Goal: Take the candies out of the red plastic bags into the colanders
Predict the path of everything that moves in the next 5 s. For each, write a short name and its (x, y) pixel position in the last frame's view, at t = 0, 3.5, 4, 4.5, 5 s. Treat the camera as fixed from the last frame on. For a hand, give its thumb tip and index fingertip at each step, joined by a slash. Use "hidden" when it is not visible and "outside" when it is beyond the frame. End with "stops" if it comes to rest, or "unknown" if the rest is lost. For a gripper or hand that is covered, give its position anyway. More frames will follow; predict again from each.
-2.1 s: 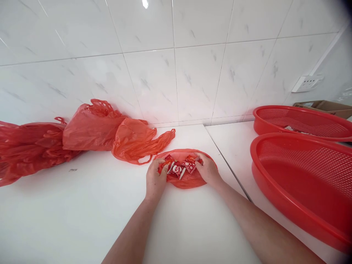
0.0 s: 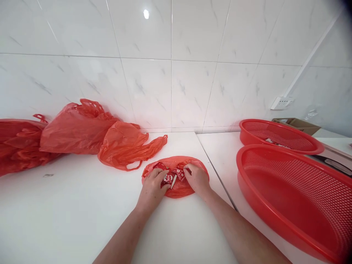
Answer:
right hand: (186, 168)/(183, 170) (169, 185)/(167, 171) (174, 184)/(172, 179) (173, 184)/(172, 180) (175, 176)/(175, 177)

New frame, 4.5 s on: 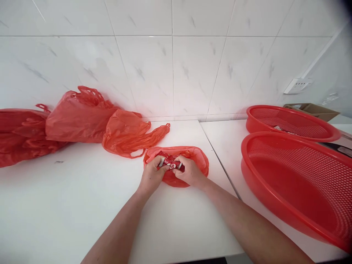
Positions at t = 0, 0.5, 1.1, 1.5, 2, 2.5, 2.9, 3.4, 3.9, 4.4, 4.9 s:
red and white candy packets: (173, 165) (172, 161) (171, 161) (183, 156) (179, 169) (182, 165) (184, 165) (183, 167) (173, 165) (174, 165) (176, 167)
left hand: (168, 166)/(167, 167) (169, 163)/(165, 165) (167, 163)/(163, 153) (167, 166)/(170, 162) (167, 166)/(169, 162) (173, 171)/(172, 162) (177, 174)/(181, 171) (176, 170)/(170, 151) (171, 168)/(173, 165) (170, 167)/(169, 171) (169, 162)/(171, 163)
right hand: (175, 170)/(174, 167) (177, 163)/(177, 165) (175, 164)/(173, 161) (188, 153)/(187, 153) (178, 165)/(181, 163) (186, 153)/(184, 153) (189, 152)/(188, 147) (183, 156)/(180, 157) (176, 165)/(177, 168) (175, 168)/(176, 168) (175, 166)/(180, 167)

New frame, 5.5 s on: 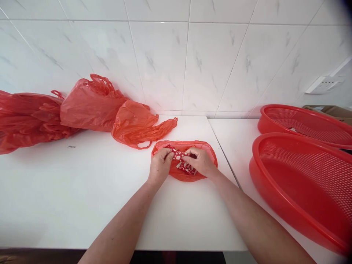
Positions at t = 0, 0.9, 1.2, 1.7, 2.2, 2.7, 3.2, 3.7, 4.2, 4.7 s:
left hand: (171, 153)/(173, 155) (168, 150)/(172, 145) (174, 153)/(176, 149) (179, 159)/(178, 157) (177, 157)/(176, 157) (173, 156)/(175, 154) (168, 159)/(174, 155) (170, 162)/(175, 160) (176, 161)/(182, 155) (174, 158)/(177, 145)
right hand: (185, 157)/(187, 159) (189, 152)/(186, 150) (178, 159)/(180, 158) (179, 160)/(182, 162) (177, 162)/(183, 164) (198, 144)/(193, 149) (187, 155)/(187, 154) (197, 149)/(193, 150) (195, 153)/(191, 152) (194, 156)/(189, 149)

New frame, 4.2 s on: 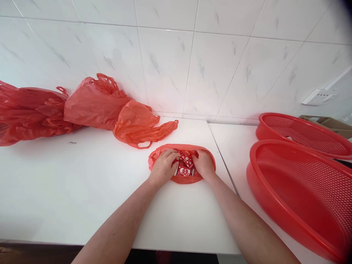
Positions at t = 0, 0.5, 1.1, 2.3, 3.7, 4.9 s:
left hand: (175, 161)/(181, 156) (173, 158)/(177, 146) (170, 158)/(178, 149) (170, 158)/(177, 149) (179, 176)/(178, 176) (160, 156)/(156, 139)
right hand: (194, 155)/(191, 154) (193, 158)/(188, 151) (197, 154)/(192, 151) (190, 152)/(189, 155) (184, 160)/(184, 159) (196, 162)/(192, 157)

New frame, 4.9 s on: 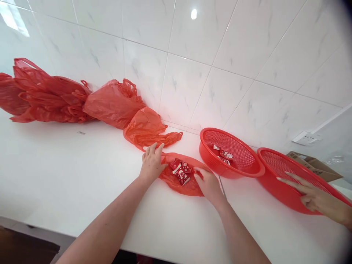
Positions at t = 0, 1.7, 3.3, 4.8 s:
red plastic bag with candies: (183, 175) (177, 195) (173, 176) (175, 178)
red and white candy packets: (181, 171) (173, 184) hidden hidden
left hand: (164, 162)/(164, 145) (147, 188)/(147, 166) unknown
right hand: (197, 174)/(193, 169) (201, 231)/(208, 194) (179, 156)/(170, 155) (175, 165)/(174, 157)

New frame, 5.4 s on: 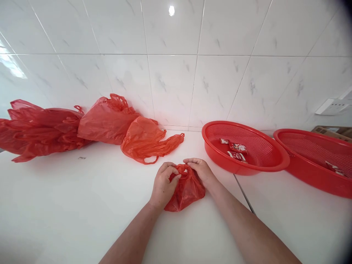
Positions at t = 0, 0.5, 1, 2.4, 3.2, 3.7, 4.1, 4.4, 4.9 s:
red plastic bag with candies: (185, 189) (186, 173) (182, 181) hidden hidden hidden hidden hidden hidden
empty red plastic bag: (156, 149) (156, 149) (156, 149) (156, 149) (167, 147) (179, 161) (181, 155) (178, 155) (173, 166)
left hand: (179, 175)/(179, 177) (177, 174)/(176, 176) (192, 193)/(187, 168) unknown
right hand: (188, 164)/(184, 162) (200, 161)/(195, 158) (184, 169)/(184, 172) (188, 168)/(185, 169) (189, 163)/(186, 163) (191, 163)/(190, 164) (180, 169)/(172, 168) (188, 167)/(179, 162) unknown

